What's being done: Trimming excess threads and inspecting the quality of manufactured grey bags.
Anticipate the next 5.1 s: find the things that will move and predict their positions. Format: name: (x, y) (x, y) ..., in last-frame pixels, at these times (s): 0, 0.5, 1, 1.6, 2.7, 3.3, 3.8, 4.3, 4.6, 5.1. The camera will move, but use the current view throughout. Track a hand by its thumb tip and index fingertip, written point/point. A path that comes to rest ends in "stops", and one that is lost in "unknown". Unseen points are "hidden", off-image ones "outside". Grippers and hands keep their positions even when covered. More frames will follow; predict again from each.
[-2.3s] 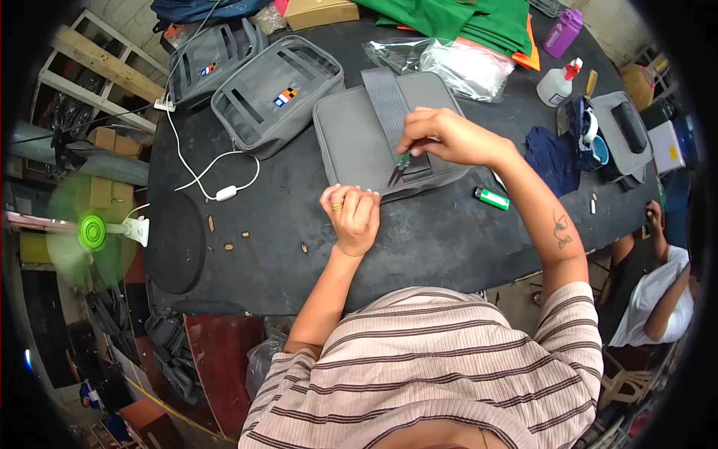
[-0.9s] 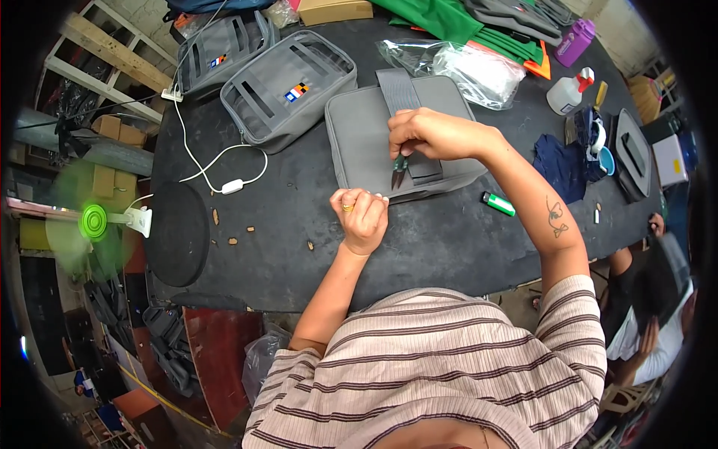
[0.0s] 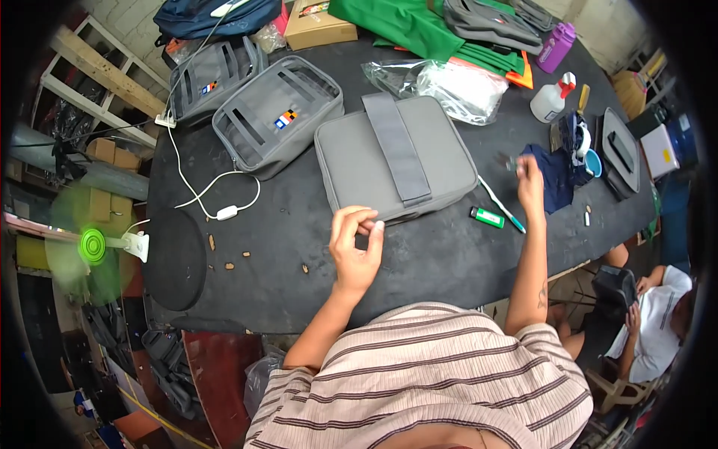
grey zippered bag: (395, 157) (392, 153) (398, 171) (397, 176) (408, 169) (413, 168) (419, 166) (424, 160) stops
green thread snips: (510, 164) (516, 198) stops
left hand: (381, 224)/(374, 211) (394, 197)/(390, 181) (411, 215)/(391, 190) (371, 166)/(382, 165) (380, 93)/(431, 116) (390, 95)/(441, 116) (446, 165)/(453, 170) (420, 133)/(410, 96) (415, 142)/(424, 115) (407, 131)/(399, 104)
right hand: (516, 169)/(518, 164) (411, 189)/(409, 184) (394, 40)/(392, 36) (368, 55)/(389, 68) (405, 43)/(413, 40) (425, 30)/(430, 31) outside outside outside outside

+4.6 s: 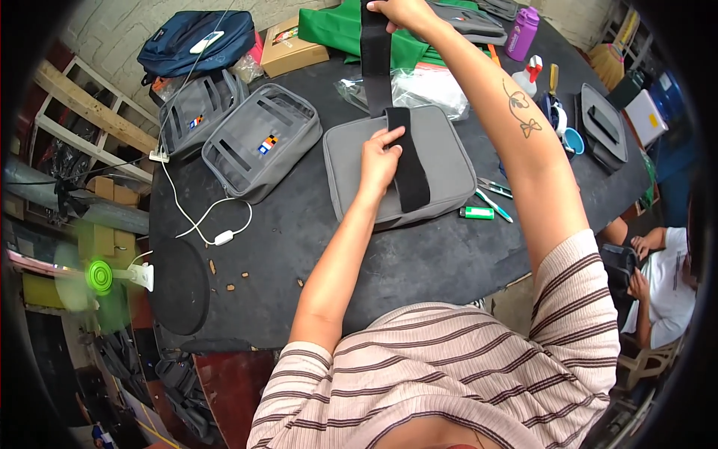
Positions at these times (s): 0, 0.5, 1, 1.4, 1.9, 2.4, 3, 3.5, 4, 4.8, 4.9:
grey zippered bag: (399, 166) (400, 166) (401, 166) (401, 165) (397, 160) (395, 165) (385, 160) (390, 161) stops
left hand: (394, 149)/(399, 122) (387, 140)/(377, 115) (388, 119)/(390, 94) (391, 122)/(383, 109) (384, 109)/(378, 120) (384, 108)/(377, 106) (372, 113)/(365, 107) (387, 117)/(369, 110) (393, 171)/(397, 160) (383, 159)/(391, 157) (385, 155)/(390, 157)
right hand: (381, 6)/(386, 9) (382, 12)/(385, 10) (388, 17)/(390, 15) (384, 12)/(393, 14) (384, 38)/(393, 38) (419, 114)/(424, 108) (413, 136)/(396, 133) (421, 137)/(402, 125) (405, 168)/(404, 154) (407, 175)/(408, 161) (407, 175)/(409, 159)

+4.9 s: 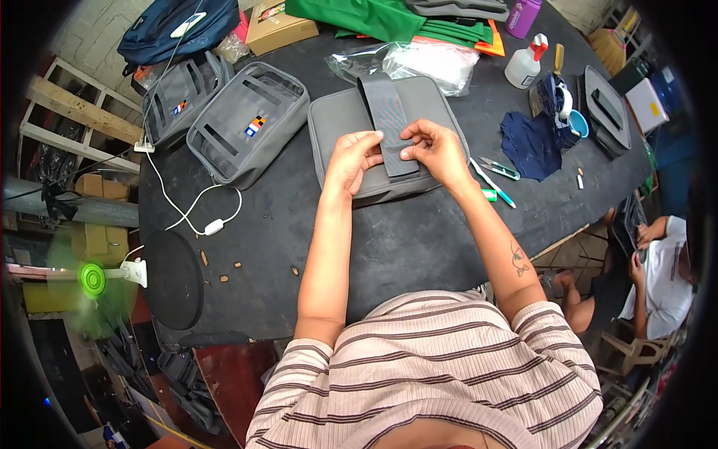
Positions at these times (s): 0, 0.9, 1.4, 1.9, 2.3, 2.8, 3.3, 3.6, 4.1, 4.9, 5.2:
grey zippered bag: (387, 138) (388, 138) (388, 137) (387, 139) (384, 138) (376, 128) (375, 94) (366, 100) (367, 98) (349, 122) (330, 106)
left hand: (380, 134)/(385, 137) (378, 110)/(376, 112) (376, 104)/(369, 108) (370, 103)/(364, 101) (359, 80)/(353, 80) (366, 76)/(378, 84) (337, 62)/(373, 69) (349, 70)/(375, 75) (328, 68)/(314, 85) (213, 134)/(197, 97) (275, 158)/(247, 135)
right hand: (404, 155)/(406, 138) (408, 153)/(399, 141) (411, 156)/(402, 141) (411, 160)/(401, 145) (412, 164)/(407, 146) (387, 124)/(396, 125) (388, 175)/(406, 162) (383, 179)/(398, 167) (464, 208)/(469, 207) (446, 105)/(426, 104) (414, 80)/(411, 78)

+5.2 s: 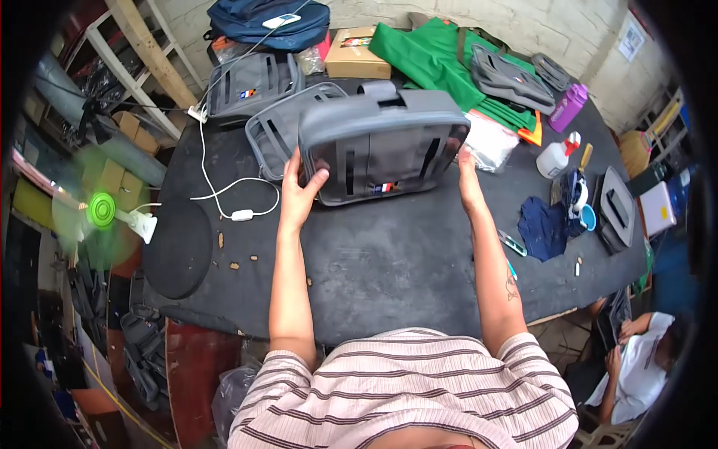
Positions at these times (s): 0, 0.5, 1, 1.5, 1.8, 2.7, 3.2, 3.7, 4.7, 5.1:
grey zippered bag: (384, 146) (368, 131) (465, 54) (384, 35) (311, 111) (252, 209) (141, 380) (109, 378) hidden hidden
grey zippered bag: (283, 129) (283, 129) (283, 129) (283, 129) (283, 129) (290, 282) (186, 391) (121, 347) hidden hidden
left hand: (328, 174)/(308, 144) (292, 140)/(285, 130) (424, 182)/(335, 114) (341, 126)/(265, 96) (234, 173)/(252, 161) (212, 313)/(191, 292) outside/(138, 441) (233, 314)/(222, 312) (432, 248)/(433, 224) unknown
right hand: (463, 147)/(458, 144) (451, 126)/(442, 115) (451, 103)/(432, 103) (420, 66)/(397, 67) (369, 86)/(364, 98) (384, 181)/(359, 171) (119, 343)/(125, 325) (327, 347)/(306, 327) (512, 92)/(505, 105) (503, 92)/(502, 94)

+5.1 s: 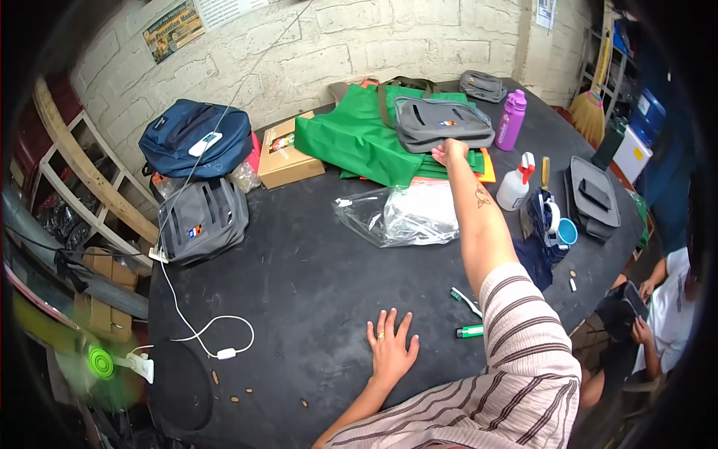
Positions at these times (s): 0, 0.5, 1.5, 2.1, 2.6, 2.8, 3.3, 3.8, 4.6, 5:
grey zippered bag: (443, 123) (445, 122) (365, 302) (350, 293) (368, 326) (367, 308) (362, 313) (370, 287) (378, 321) (386, 318)
teal and white toothbrush: (468, 303) (468, 303) hidden hidden hidden hidden (461, 301) (446, 319) (422, 317) (425, 316)
right hand: (441, 141)/(441, 142) (438, 122)/(434, 133) (433, 296)/(457, 233) (427, 286)/(435, 254) (444, 314)/(456, 308) (450, 297)/(449, 279) (467, 303)/(474, 293) (457, 249)/(448, 231) (395, 282)/(384, 276) (392, 273)/(382, 267)

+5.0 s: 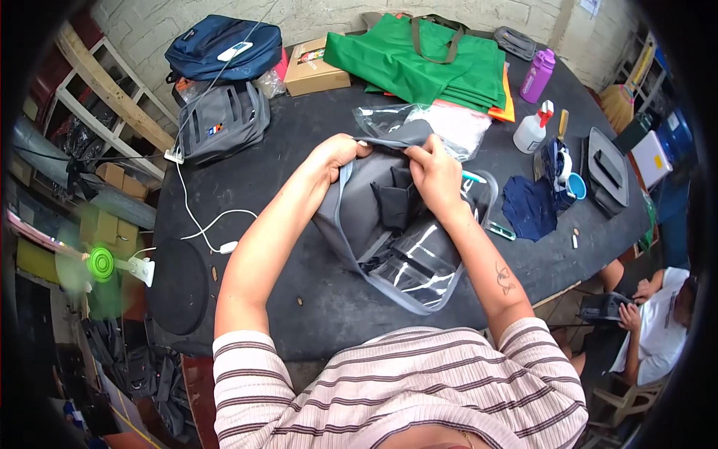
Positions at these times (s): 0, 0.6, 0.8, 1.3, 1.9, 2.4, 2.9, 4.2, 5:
grey zippered bag: (395, 216) (396, 217) (395, 219) (367, 200) (370, 199) (370, 204) (369, 204) (359, 200) (370, 216)
teal and white toothbrush: (440, 168) (428, 168) (428, 174) (518, 196) (514, 229) stops
green lighter: (473, 250) (473, 250) (473, 250) (473, 250) (500, 181) (354, 185) (359, 184) hidden (461, 225)
left hand: (370, 153)/(373, 153) (370, 151)/(372, 151) (371, 152)/(372, 152) (340, 127)/(344, 127) (351, 128)/(364, 114) (345, 135)/(360, 119) (354, 141)/(368, 120) (333, 120)/(330, 99) (408, 174)/(409, 170)
right hand: (407, 165)/(399, 158) (406, 166)/(398, 158) (408, 167)/(399, 158) (522, 177)/(525, 169) (488, 191)/(492, 182) (341, 186)/(359, 177) (356, 182)/(370, 178) (451, 183)/(462, 173) (453, 231)/(459, 206)

